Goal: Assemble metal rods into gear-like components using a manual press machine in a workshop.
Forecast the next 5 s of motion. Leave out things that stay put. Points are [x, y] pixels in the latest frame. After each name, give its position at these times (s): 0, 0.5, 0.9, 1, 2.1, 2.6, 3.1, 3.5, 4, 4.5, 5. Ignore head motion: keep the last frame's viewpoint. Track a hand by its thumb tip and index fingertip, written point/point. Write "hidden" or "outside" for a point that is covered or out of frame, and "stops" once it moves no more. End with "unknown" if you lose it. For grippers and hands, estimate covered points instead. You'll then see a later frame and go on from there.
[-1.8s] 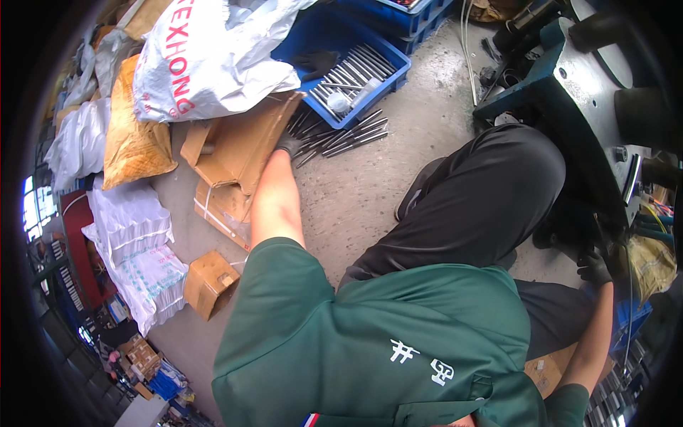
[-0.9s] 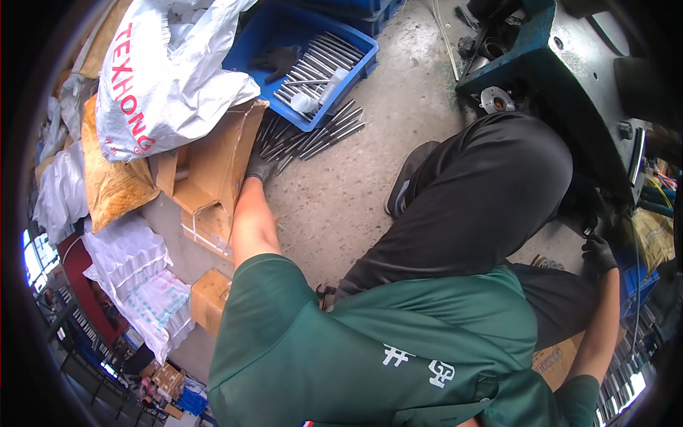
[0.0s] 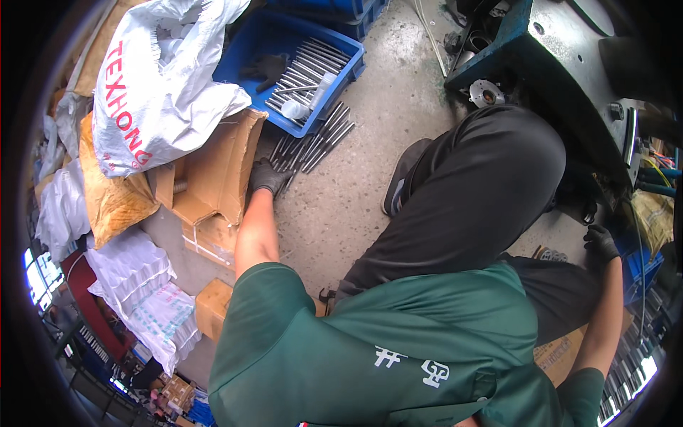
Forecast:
bunch of steel rods: [312, 144] [312, 149] [315, 151] [317, 153] [314, 162] [322, 162] [328, 150] [328, 156] [332, 155] [336, 145] [336, 150]
steel shaft rod: hidden hidden hidden hidden [334, 259] [384, 192] [392, 137] [415, 151] [415, 151] [415, 151] [406, 138]
left hand: [293, 175]/[266, 161] [304, 181]/[269, 164] [307, 188]/[275, 167] [305, 191]/[283, 172] [313, 213]/[297, 209] [349, 198]/[338, 187] [357, 149]/[346, 143] [355, 174]/[346, 167] [366, 184]/[357, 172] [355, 160]/[358, 143] [399, 152]/[404, 142]

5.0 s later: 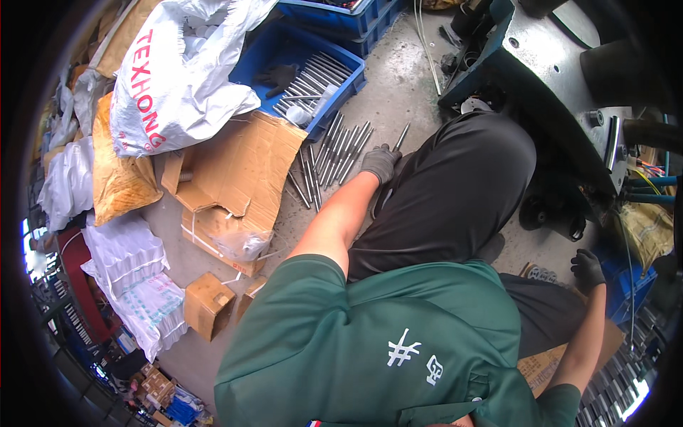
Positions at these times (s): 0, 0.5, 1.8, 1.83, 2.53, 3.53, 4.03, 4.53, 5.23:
steel shaft rod: hidden hidden outside outside [580, 157] [588, 168] [591, 176] [591, 182] [599, 203]
small ring bearing: hidden hidden hidden hidden hidden [630, 173] [626, 181] [630, 189] hidden
bunch of steel rods: [333, 158] [340, 155] [399, 197] [399, 197] hidden hidden hidden hidden hidden
steel shaft rod: [396, 147] [367, 150] hidden hidden hidden hidden hidden hidden hidden
left hand: [392, 163]/[397, 154] [340, 169]/[340, 158] [439, 20]/[446, 8] [476, 18]/[483, 6] [575, 166]/[576, 164] [582, 171]/[580, 172] [585, 180]/[580, 179] [586, 185]/[582, 183] [577, 199]/[583, 192]
right hand: [579, 253]/[576, 250] [580, 257]/[578, 252] [610, 198]/[611, 184] [613, 193]/[615, 181] [611, 148]/[614, 149] [629, 181]/[624, 173] [623, 188]/[622, 179] [624, 200]/[623, 190] [605, 207]/[592, 197]

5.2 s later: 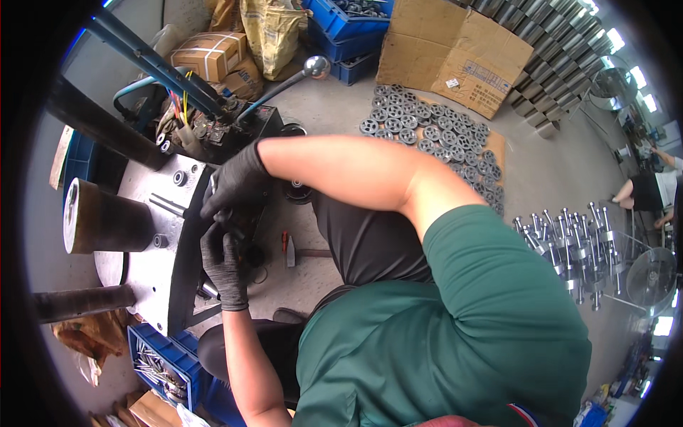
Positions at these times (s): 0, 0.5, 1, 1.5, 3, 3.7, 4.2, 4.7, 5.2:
steel shaft rod: [217, 203] [450, 145] [486, 189] [489, 190] [471, 187] [468, 197] [459, 187] [461, 186] [385, 191]
gear-like metal rotor: hidden hidden [495, 170] [495, 170] [495, 170] [482, 179] [474, 163] [483, 169] [405, 199]
left hand: [226, 235]/[220, 224] [250, 259]/[246, 248] [264, 270]/[263, 262] [263, 274]/[262, 268] [265, 273]/[264, 268] [256, 290]/[255, 287] [251, 298]/[250, 299] [262, 291]/[259, 288] [270, 259]/[266, 252]
right hand: [208, 212]/[216, 216] [429, 136]/[428, 146] [483, 176]/[481, 183] [490, 176]/[485, 184] [470, 178]/[470, 182] [454, 186]/[466, 194] [453, 182]/[459, 190] [459, 178]/[463, 190] [391, 187]/[387, 190]

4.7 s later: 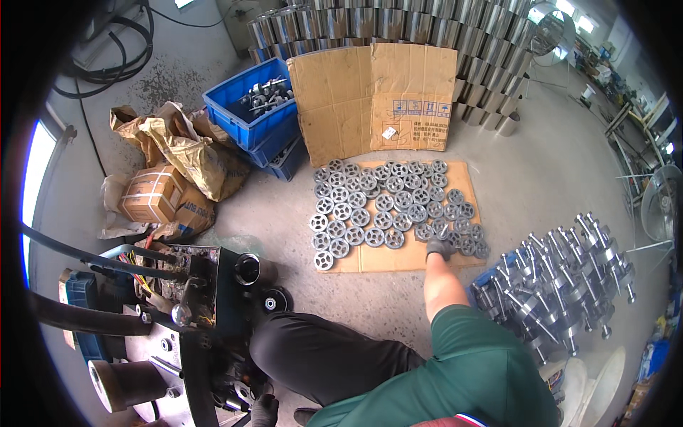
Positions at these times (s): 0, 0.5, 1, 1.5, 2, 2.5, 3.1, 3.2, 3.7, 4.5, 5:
steel shaft rod: [441, 237] [365, 274] [234, 304] [217, 401] [218, 390] [223, 373] [206, 373] [204, 381] [124, 420] [84, 368] [83, 366]
small ring bearing: hidden [365, 267] [228, 309] [205, 403] [210, 390] [211, 370] [195, 370] [194, 378] hidden hidden hidden
gear-like metal rotor: [439, 247] [363, 311] [303, 365] [242, 411] outside outside [217, 422] [211, 424] [137, 392] [96, 346] [96, 342]
metal sleeve tube: [166, 365] [166, 365] [166, 365] [166, 365] [166, 365] [166, 365] [147, 357] [141, 360] hidden hidden hidden
blue press lever with ball knob: [189, 294] [189, 294] [189, 294] [189, 294] [189, 294] [189, 294] [185, 294] [186, 293] [183, 298] [185, 303] [209, 306]
left hand: [276, 403]/[274, 400] [271, 379]/[266, 374] [246, 380]/[239, 371] [235, 394]/[233, 382] [232, 390]/[243, 385] [235, 374]/[244, 372] [214, 377]/[223, 368] [213, 383]/[217, 376] [125, 417]/[117, 410] [84, 360]/[85, 362] [79, 359]/[79, 358]
right hand: [435, 230]/[445, 239] [368, 268]/[367, 272] [249, 315]/[246, 308] [234, 392]/[223, 382] [216, 347]/[202, 349] [216, 351]/[208, 350] [201, 294]/[186, 283] [208, 296]/[189, 285] [208, 319]/[193, 301] [219, 328]/[209, 312] [262, 336]/[257, 326]

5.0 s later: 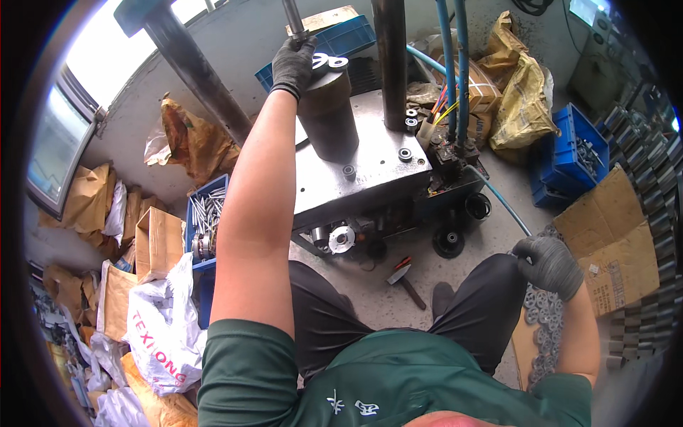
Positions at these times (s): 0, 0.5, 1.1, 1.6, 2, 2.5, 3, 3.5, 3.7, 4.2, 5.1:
steel shaft rod: [304, 47] [307, 47] [305, 45] [279, 53] [286, 54] [299, 55] [309, 51] stops
gear-like metal rotor: [317, 61] [321, 61] [318, 61] [302, 63] [299, 62] [313, 63] [318, 60] stops
metal sleeve tube: [292, 15] [296, 11] [294, 1] [263, 14] [271, 29] [280, 26] [298, 19] [304, 25] stops
blue press lever with ball knob: [506, 204] [506, 204] [503, 200] [507, 202] [511, 202] [516, 205] [516, 137] [505, 204] [503, 200] [507, 199] [508, 197]
left hand: [314, 40]/[307, 40] [311, 33]/[301, 30] [303, 28]/[306, 31] [294, 49]/[290, 39] [288, 40]/[288, 40] [267, 43]/[266, 37] [304, 33]/[309, 31] [296, 37]/[309, 31] [295, 39]/[307, 33] [295, 41]/[310, 37] [298, 43]/[310, 42]
right hand: [521, 264]/[519, 255] [525, 257]/[522, 247] [527, 251]/[523, 238] [519, 247]/[515, 237] [516, 246]/[508, 237] [509, 248]/[501, 237] [539, 73]/[538, 64] [526, 263]/[522, 257] [525, 255]/[524, 250] [528, 251]/[525, 247] [532, 241]/[524, 231]

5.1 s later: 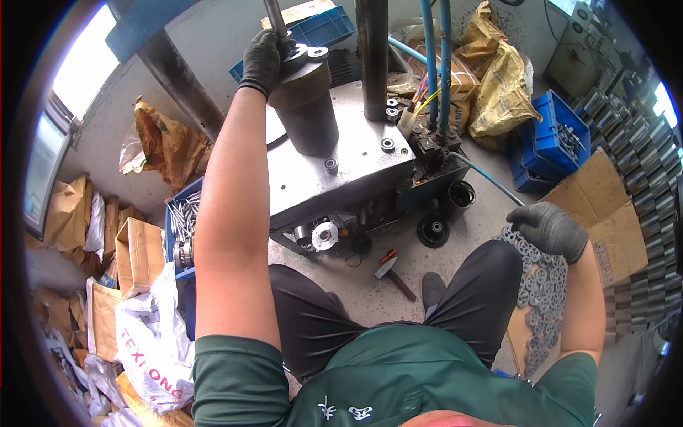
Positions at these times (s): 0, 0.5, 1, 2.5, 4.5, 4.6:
gear-like metal rotor: [295, 52] [292, 53] [316, 56] hidden [254, 61] [278, 54]
metal sleeve tube: [274, 17] [271, 16] [284, 14] hidden [229, 14] [246, 6]
blue press lever with ball knob: [495, 183] [493, 178] [514, 194] [519, 144] [487, 165] hidden
left hand: [273, 35]/[286, 34] [271, 37]/[285, 35] [295, 51]/[286, 45] unknown
right hand: [523, 225]/[514, 216] [527, 221]/[513, 207] [523, 231]/[511, 222] [520, 70]/[527, 76] [492, 188]/[499, 178] [465, 191]/[467, 181]

